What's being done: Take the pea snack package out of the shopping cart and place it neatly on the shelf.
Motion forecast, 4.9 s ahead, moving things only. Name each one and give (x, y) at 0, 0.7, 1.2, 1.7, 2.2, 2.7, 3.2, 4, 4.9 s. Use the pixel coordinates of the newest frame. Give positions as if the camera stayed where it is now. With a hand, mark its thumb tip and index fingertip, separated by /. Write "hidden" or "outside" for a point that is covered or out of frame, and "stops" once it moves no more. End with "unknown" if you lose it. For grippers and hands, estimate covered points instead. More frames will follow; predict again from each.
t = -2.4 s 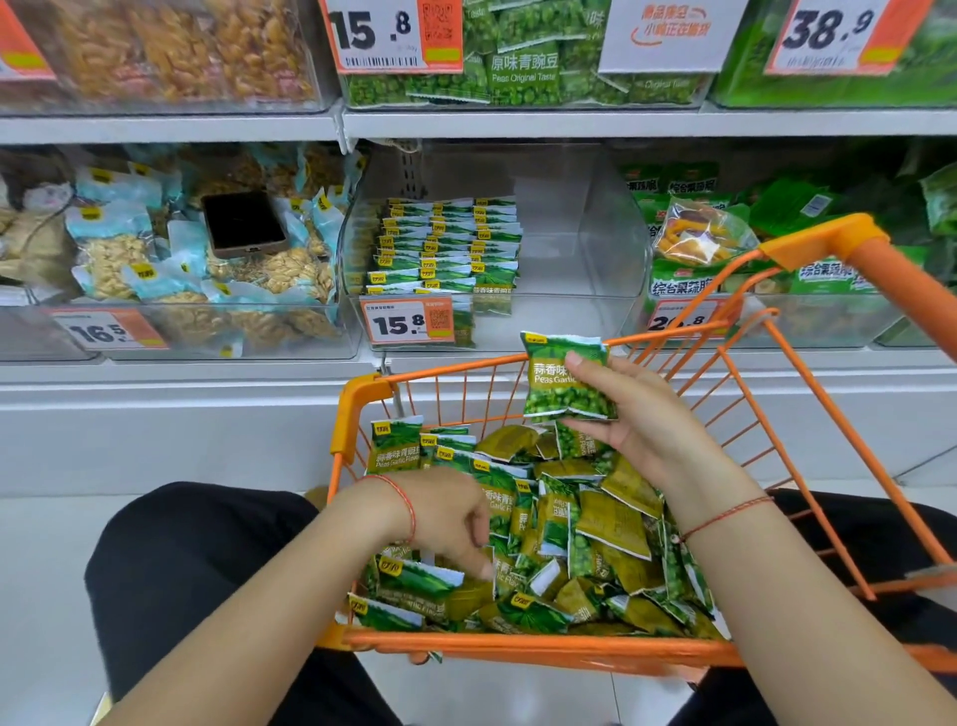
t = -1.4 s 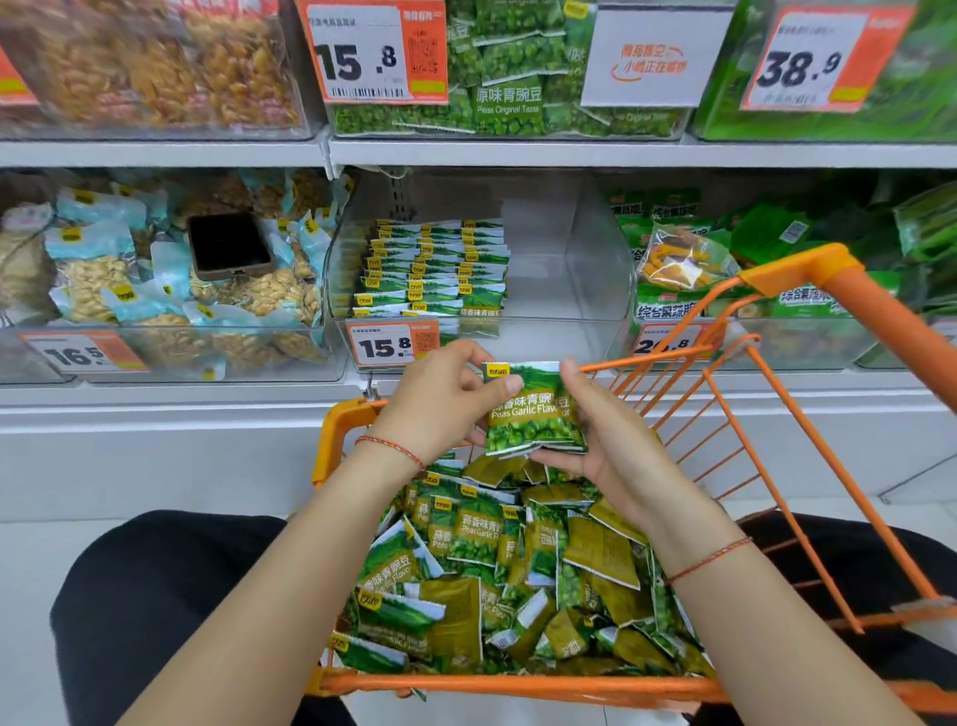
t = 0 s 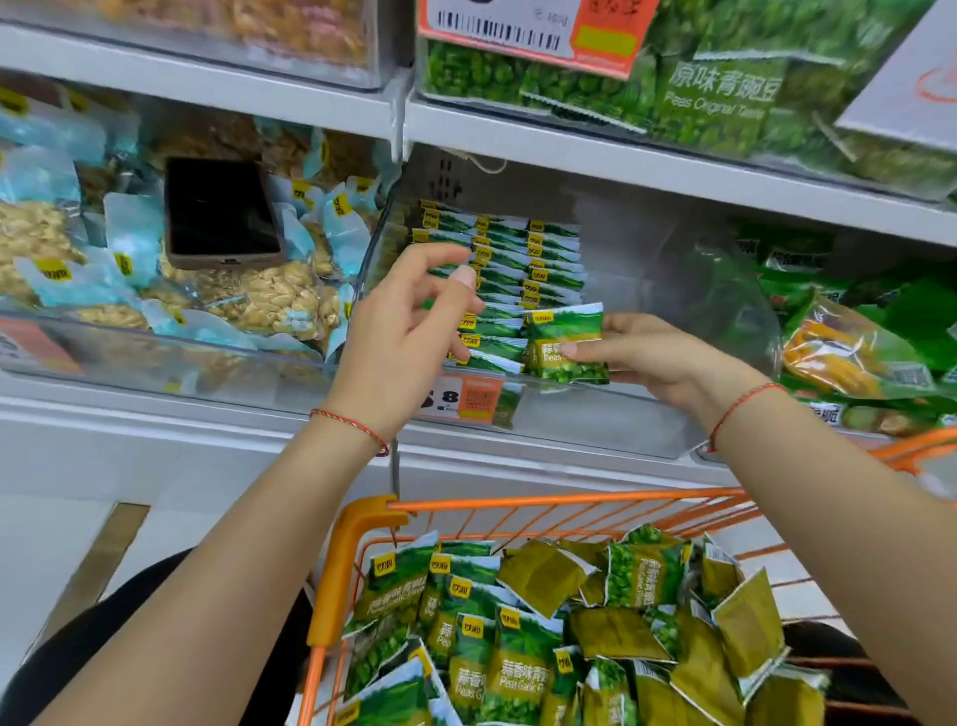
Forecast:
green garlic pea snack packets: (567, 344) (554, 381) (546, 386) (580, 406) (580, 406) (580, 406) (580, 406) hidden hidden
green garlic pea snack packet: (395, 579) (395, 579) (395, 579) (395, 579) (400, 585) (462, 596) (583, 446) (549, 402) (552, 407)
left hand: (461, 263)/(473, 247) (459, 278)/(476, 269) (460, 293)/(478, 291) (568, 420)/(575, 436) (416, 529)/(429, 528) (464, 565)/(464, 562) (574, 429)/(580, 423) (562, 385)/(558, 377) (512, 329)/(506, 334)
right hand: (557, 356)/(558, 338) (555, 407)/(575, 396) (536, 399)/(576, 392) (596, 334)/(598, 339) (517, 612)/(527, 588) (544, 621)/(540, 558) (630, 456)/(617, 455) (587, 377)/(584, 378) (614, 278)/(580, 315)

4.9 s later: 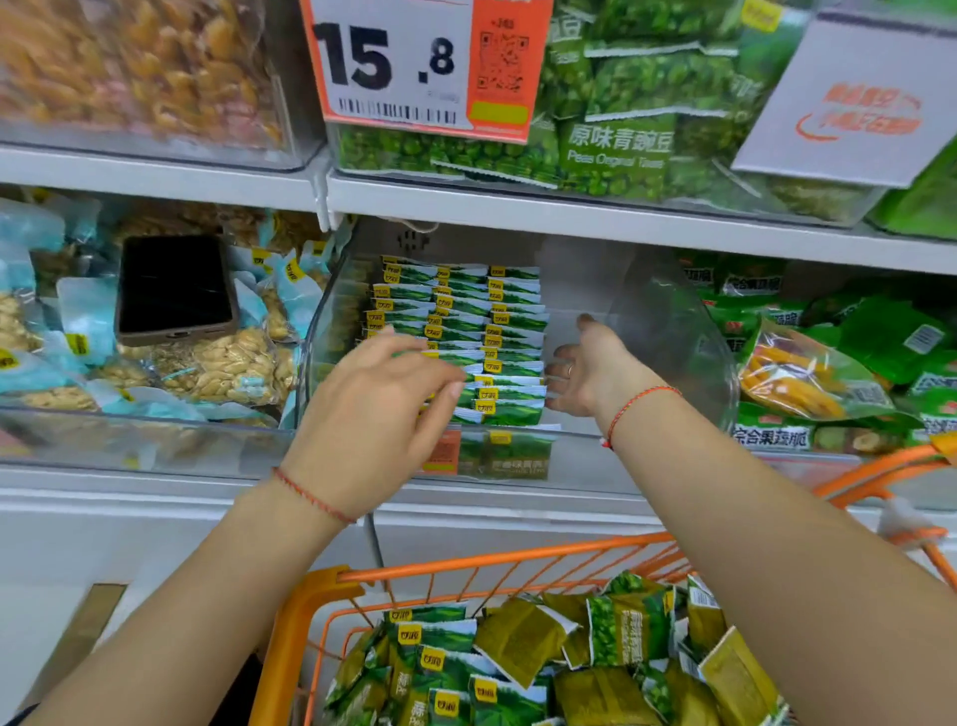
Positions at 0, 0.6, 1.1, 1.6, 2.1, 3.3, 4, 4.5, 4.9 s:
green garlic pea snack packets: hidden hidden hidden hidden hidden (719, 666) (782, 624) (790, 647) (743, 654)
left hand: (457, 380)/(457, 384) (430, 381)/(426, 364) (436, 382)/(423, 361) (471, 430)/(473, 403) (622, 711)/(586, 683) (596, 659)/(615, 638) outside outside (589, 635)/(617, 573)
right hand: (571, 316)/(546, 353) (575, 287)/(545, 327) (552, 267)/(501, 305) (549, 326)/(572, 355) outside (775, 632)/(753, 653) (798, 619)/(786, 589) (803, 621)/(771, 596) (762, 639)/(740, 612)

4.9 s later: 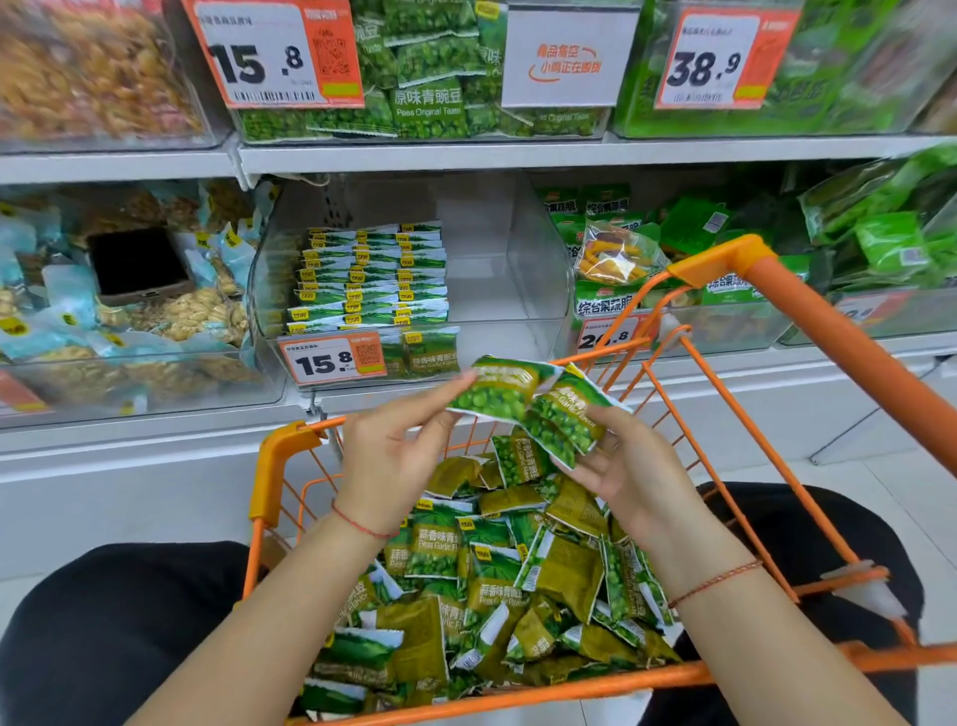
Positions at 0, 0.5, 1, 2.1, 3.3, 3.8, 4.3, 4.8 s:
green garlic pea snack packets: (553, 407) (535, 419) (524, 423) (494, 259) (470, 249) (463, 249) stops
left hand: (451, 403)/(459, 361) (482, 429)/(513, 385) (506, 424)/(492, 377) (391, 317)/(373, 310) (384, 304)/(371, 313) (384, 306)/(373, 318) (380, 304)/(377, 306) (440, 478)/(404, 499)
right hand: (577, 408)/(568, 401) (543, 394)/(542, 391) (513, 440)/(530, 392) (468, 264)/(495, 246) (472, 263)/(473, 252) (447, 266)/(460, 249) (453, 248)/(461, 250) (460, 352)/(452, 364)

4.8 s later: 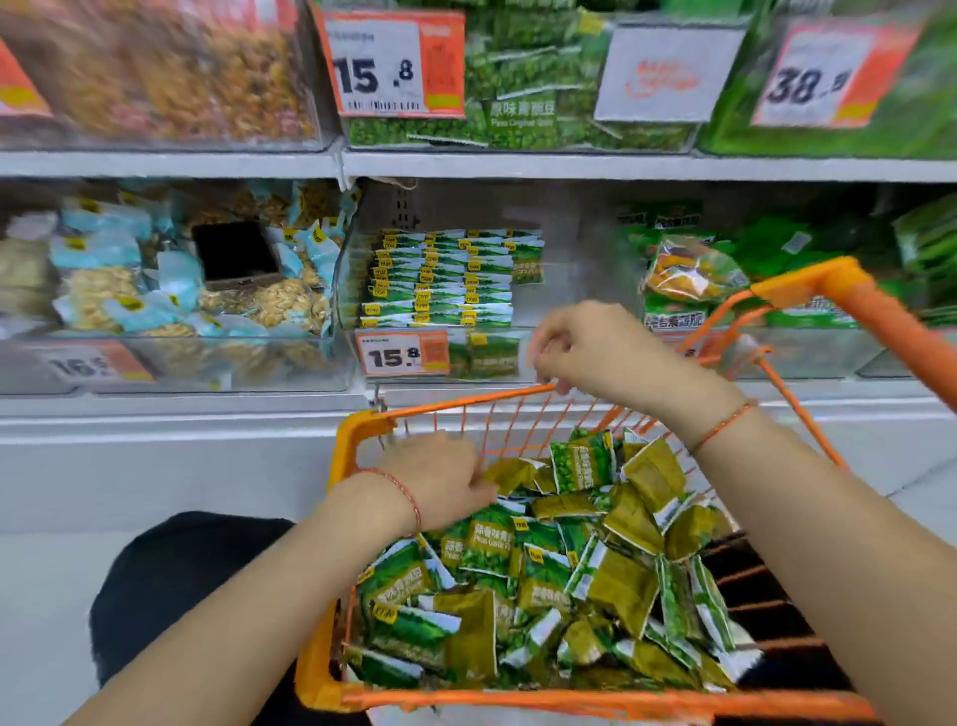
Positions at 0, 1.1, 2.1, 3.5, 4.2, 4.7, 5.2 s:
green garlic pea snack packets: hidden (527, 444) (607, 405) (525, 455) (542, 326) (546, 267) (534, 284)
left hand: (502, 477)/(465, 495) (515, 418)/(492, 393) (513, 433)/(512, 454) (502, 406)/(498, 430) (501, 289)/(506, 305) (472, 290)/(446, 275) (470, 292)/(446, 278)
right hand: (534, 355)/(526, 366) (546, 425)/(536, 427) (603, 394)/(611, 386) (517, 466)/(521, 412) (522, 322)/(532, 313) (527, 264)/(552, 267) (520, 287)/(539, 279)

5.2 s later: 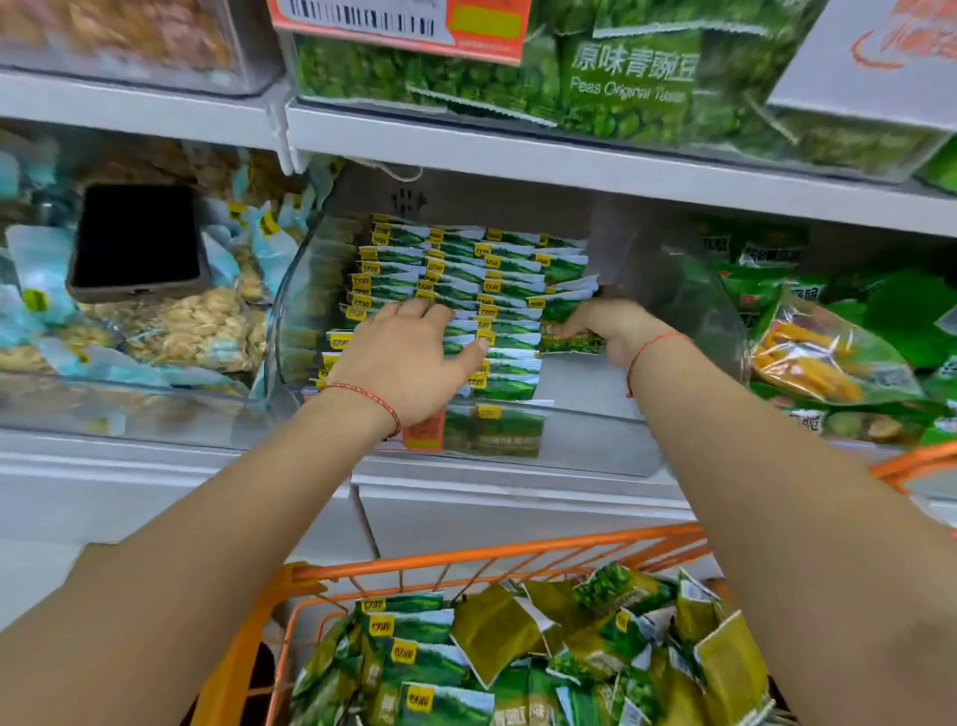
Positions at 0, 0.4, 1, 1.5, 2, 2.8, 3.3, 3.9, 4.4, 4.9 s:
green garlic pea snack packets: (568, 316) (572, 310) (566, 302) (565, 306) (565, 304) (560, 295) stops
green garlic pea snack packets: hidden hidden hidden hidden hidden hidden outside (560, 687) (506, 599) (594, 657)
left hand: (485, 338)/(453, 304) (480, 336)/(452, 304) (479, 337)/(454, 302) (475, 337)/(455, 300) (470, 334)/(455, 300) outside outside/(616, 709) (580, 709)/(582, 628) (527, 660)/(522, 573) (594, 685)/(544, 539)
right hand: (550, 322)/(575, 308) (562, 330)/(594, 300) (564, 322)/(569, 304) (556, 311)/(566, 305) (583, 313)/(590, 301) outside (642, 618)/(554, 579) (621, 638)/(567, 594) (679, 621)/(688, 624) (674, 591)/(630, 593)

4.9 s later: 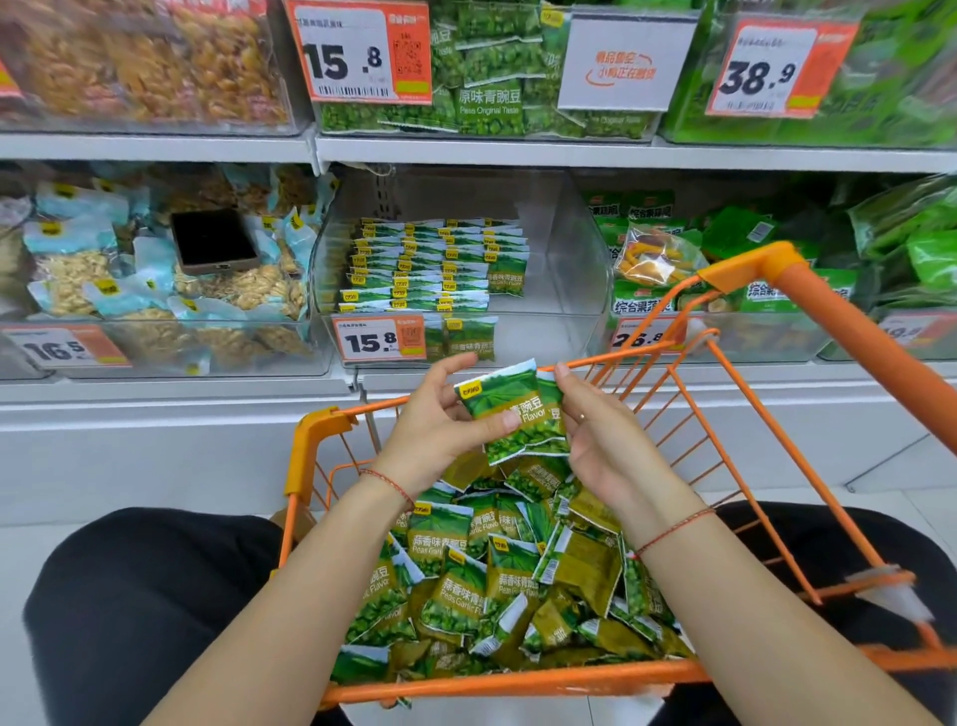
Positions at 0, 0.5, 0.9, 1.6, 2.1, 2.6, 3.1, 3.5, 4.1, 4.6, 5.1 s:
green garlic pea snack packets: (514, 412) (527, 423) (572, 385) (516, 402) (508, 408) (506, 407) (525, 266) (528, 268) (517, 292) stops
left hand: (512, 417)/(482, 360) (530, 430)/(482, 357) (517, 527)/(505, 516) (480, 392)/(481, 372) (492, 393)/(485, 389) (489, 391)/(481, 376) (455, 281)/(432, 261) (460, 286)/(437, 258) (454, 285)/(435, 275) stops
right hand: (550, 366)/(530, 375) (506, 399)/(518, 396) (572, 348)/(577, 361) (552, 370)/(589, 357) (533, 382)/(542, 360) (485, 402)/(502, 375) (501, 262)/(521, 255) (505, 266)/(527, 261) (496, 298)/(528, 283) (502, 297)/(525, 293) (522, 304)/(520, 293)

